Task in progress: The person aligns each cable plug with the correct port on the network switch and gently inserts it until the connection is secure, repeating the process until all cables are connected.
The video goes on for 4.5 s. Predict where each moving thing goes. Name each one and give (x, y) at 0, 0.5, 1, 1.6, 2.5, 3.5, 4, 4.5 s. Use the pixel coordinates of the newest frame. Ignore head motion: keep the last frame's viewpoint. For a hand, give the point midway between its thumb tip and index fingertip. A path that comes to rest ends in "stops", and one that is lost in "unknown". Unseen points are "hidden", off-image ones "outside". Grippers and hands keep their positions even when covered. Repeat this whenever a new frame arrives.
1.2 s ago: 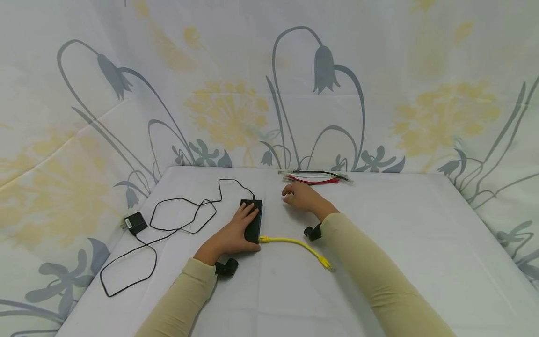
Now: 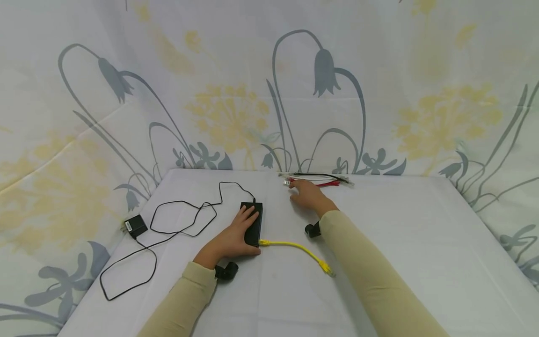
short black network cable: (317, 185) (297, 195) (299, 187) (302, 175) (315, 160) (291, 186) (287, 197) (306, 210)
right hand: (293, 192) (297, 193) (295, 188) (294, 174) (303, 158) (290, 187) (285, 198) (282, 207)

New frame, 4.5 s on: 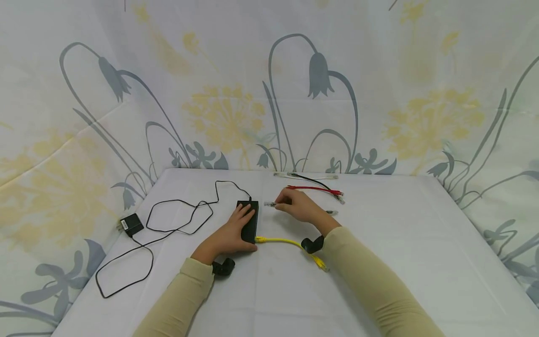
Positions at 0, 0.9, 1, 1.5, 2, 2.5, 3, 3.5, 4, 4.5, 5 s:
short black network cable: (302, 207) (300, 220) (300, 220) (301, 224) (300, 227) (299, 230) stops
right hand: (278, 205) (274, 219) (274, 220) (273, 227) (272, 231) (271, 232) stops

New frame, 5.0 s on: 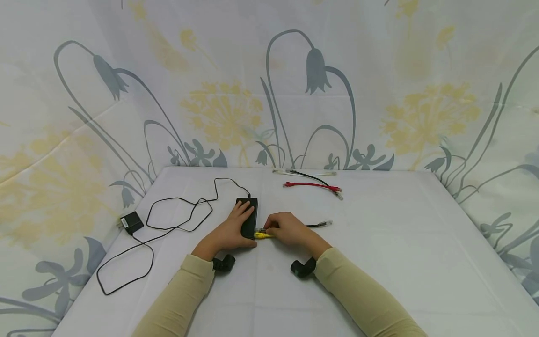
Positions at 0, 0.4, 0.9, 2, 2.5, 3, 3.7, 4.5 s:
right hand: (267, 230) (268, 230) (268, 230) (266, 230) (266, 230) (266, 230) (267, 231) (274, 210)

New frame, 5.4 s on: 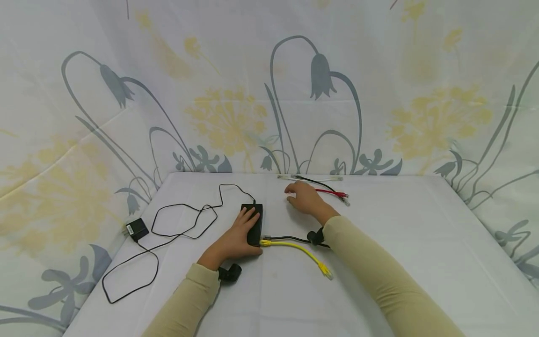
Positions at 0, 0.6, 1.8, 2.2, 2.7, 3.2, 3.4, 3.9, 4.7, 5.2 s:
short red network cable: (319, 191) (319, 191) (323, 197) (323, 197) (319, 197) (307, 192) (306, 190) (301, 193) (299, 209) (299, 215)
right hand: (288, 195) (295, 193) (298, 198) (297, 198) (292, 195) (287, 189) (285, 185) (283, 189) (280, 209) (277, 216)

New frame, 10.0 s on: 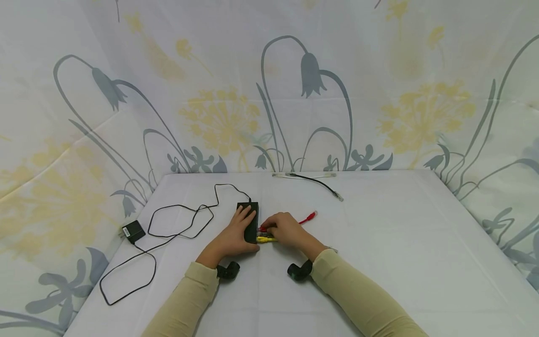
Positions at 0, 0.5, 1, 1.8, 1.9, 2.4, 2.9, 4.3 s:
right hand: (267, 228) (266, 228) (266, 228) (266, 228) (267, 228) (274, 223) (287, 213) (324, 195)

